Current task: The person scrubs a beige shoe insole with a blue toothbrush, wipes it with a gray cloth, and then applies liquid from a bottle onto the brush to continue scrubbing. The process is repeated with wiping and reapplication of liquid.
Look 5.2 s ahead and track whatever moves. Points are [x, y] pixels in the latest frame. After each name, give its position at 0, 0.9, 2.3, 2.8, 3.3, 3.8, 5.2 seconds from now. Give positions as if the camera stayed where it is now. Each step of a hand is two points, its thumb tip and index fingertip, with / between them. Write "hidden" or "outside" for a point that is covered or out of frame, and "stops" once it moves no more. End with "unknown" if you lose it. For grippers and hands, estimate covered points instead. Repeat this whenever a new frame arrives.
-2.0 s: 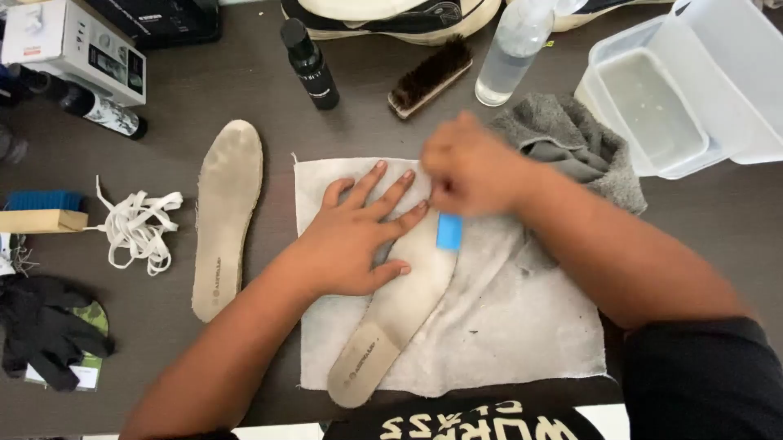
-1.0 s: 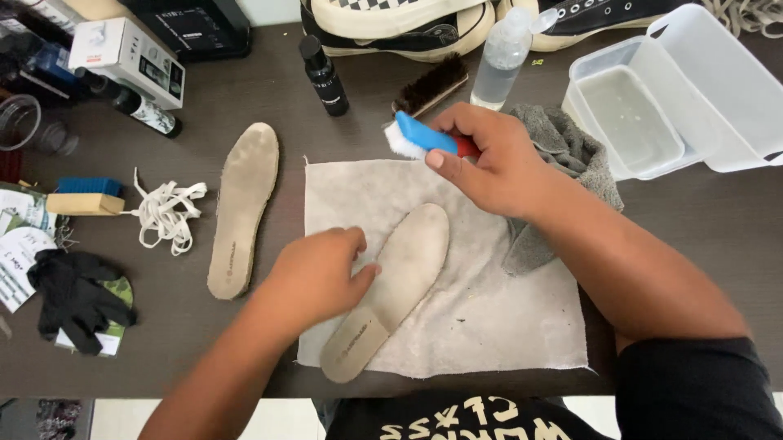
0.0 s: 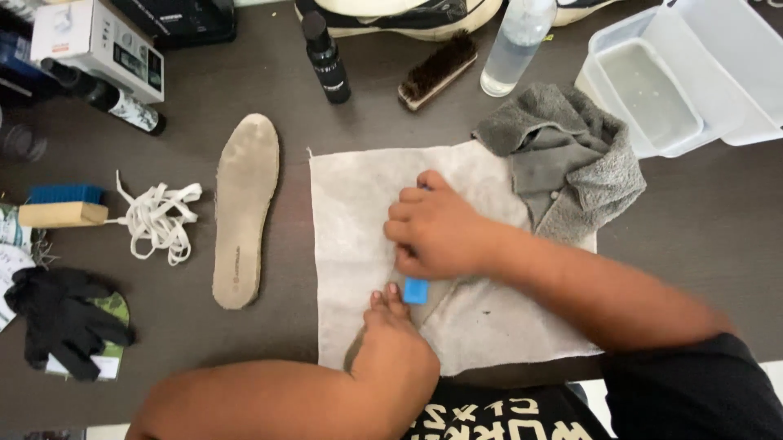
blue and red toothbrush-style brush: [416, 284] [413, 283] [435, 262] [454, 218] [452, 256] [456, 292] [463, 301]
right hand: [403, 248]/[411, 243] [399, 254]/[405, 248] [428, 230]/[438, 229] [455, 180]/[465, 179] [438, 227]/[449, 226] [434, 258]/[439, 254] [438, 273]/[442, 268]

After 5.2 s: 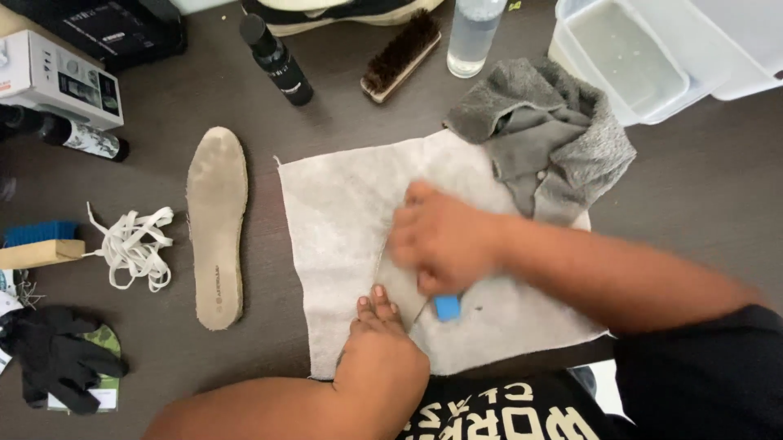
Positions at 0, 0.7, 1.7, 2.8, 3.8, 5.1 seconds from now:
blue and red toothbrush-style brush: [447, 301] [449, 214] [410, 269] [412, 205] [388, 267] [416, 199]
right hand: [419, 274]/[421, 268] [439, 180]/[450, 170] [397, 240]/[408, 234] [417, 164]/[426, 162] [377, 242]/[383, 227] [421, 163]/[432, 156]

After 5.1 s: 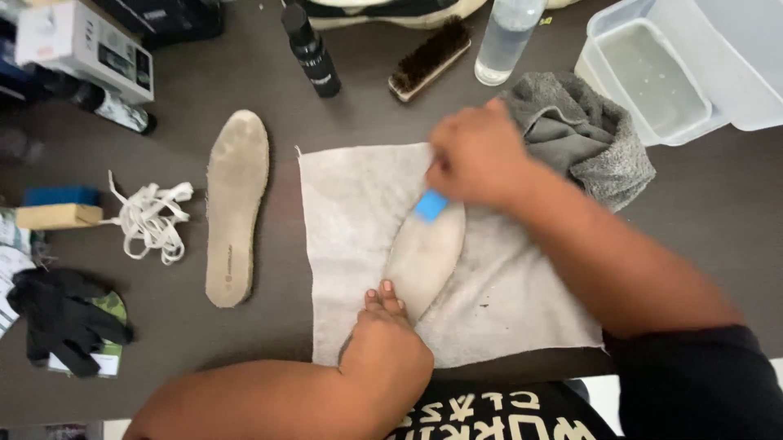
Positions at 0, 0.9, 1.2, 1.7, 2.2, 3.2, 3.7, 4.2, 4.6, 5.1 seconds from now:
blue and red toothbrush-style brush: [433, 199] [412, 230] [413, 227] [434, 203] [421, 249] [441, 231] [444, 230] [433, 186] [422, 160] [432, 161]
left hand: [385, 346]/[395, 303] [388, 347]/[396, 304] [390, 346]/[397, 302] [389, 344]/[396, 304] [386, 345]/[393, 304] [382, 346]/[395, 305] [385, 345]/[394, 303] [385, 347]/[396, 304] [385, 268]/[383, 246] [384, 285]/[388, 245]
right hand: [442, 165]/[454, 159] [415, 196]/[424, 192] [412, 190]/[424, 190] [442, 166]/[453, 161] [415, 221]/[421, 210] [442, 193]/[450, 191] [442, 199]/[453, 195] [432, 144]/[445, 159] [432, 165]/[438, 154] [532, 164]/[517, 130]

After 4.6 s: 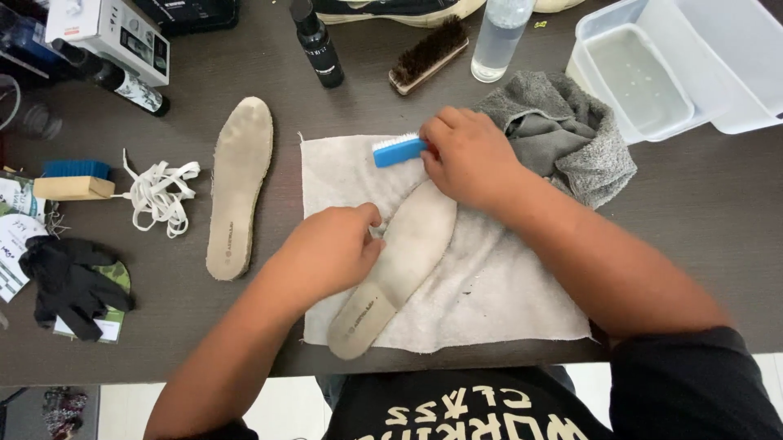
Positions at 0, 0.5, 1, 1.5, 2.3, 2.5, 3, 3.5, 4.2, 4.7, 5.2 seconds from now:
beige shoe insole: [399, 266] [399, 266] [397, 270] [395, 274] [393, 273] [394, 274] [399, 266] [399, 266] [399, 152] [382, 138] [456, 235]
gray cloth: [560, 134] [551, 126] [376, 260] [442, 206] [418, 240] [440, 207] [482, 140] [511, 135] [531, 144] stops
left hand: [375, 244]/[375, 226] [372, 258]/[379, 223] [326, 277]/[367, 184] [367, 317]/[365, 181] [348, 301]/[366, 182] [366, 316]/[366, 182] [376, 286]/[367, 186] [396, 219]/[398, 191] [353, 157]/[364, 113] [362, 167]/[363, 137] [399, 224]/[396, 212]
right hand: [426, 153]/[431, 143] [520, 156]/[507, 123] [386, 308]/[376, 303] [412, 238]/[415, 222] [372, 295]/[379, 283] [407, 254]/[410, 235] [478, 166]/[496, 146] [487, 200]/[484, 164] [492, 306]/[478, 246] [488, 269]/[490, 244] [566, 202]/[553, 189]

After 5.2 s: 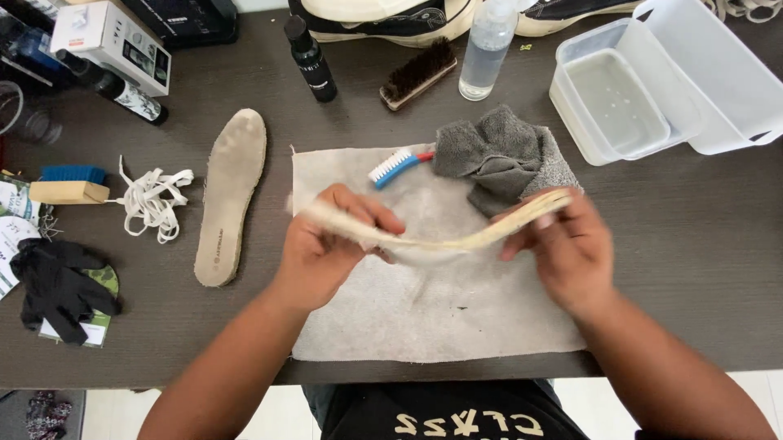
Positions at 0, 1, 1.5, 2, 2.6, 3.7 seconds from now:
blue and red toothbrush-style brush: [415, 160] [415, 160] [415, 160] [415, 160] [405, 153] [412, 179]
beige shoe insole: [434, 248] [425, 263] [407, 269] [401, 263] stops
gray cloth: [504, 156] [504, 156] [504, 156] [504, 156] [528, 137] [550, 149]
left hand: [375, 236]/[373, 223] [356, 363]/[333, 378] [334, 353]/[300, 364] [368, 180]/[352, 156] [376, 172]/[370, 155] [386, 215]/[379, 179]
right hand: [542, 218]/[530, 205] [513, 209]/[516, 178] [476, 228]/[475, 200] [485, 229]/[483, 205] [531, 164]/[533, 140] [461, 67]/[513, 23]

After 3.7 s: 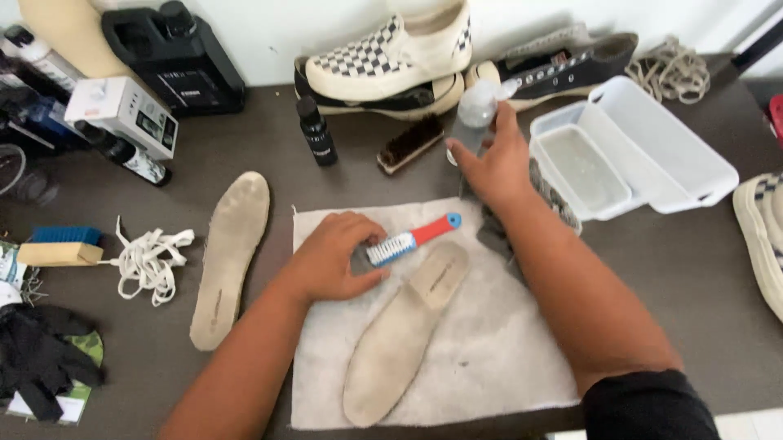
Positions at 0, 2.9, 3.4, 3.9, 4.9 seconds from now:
clear plastic flip-cap bottle: [472, 122] [463, 139] [463, 139] [465, 142] [417, 183]
right hand: [452, 142]/[495, 108] [456, 156]/[476, 128] [452, 159]/[471, 121] [451, 165]/[460, 121] [423, 192]/[403, 171]

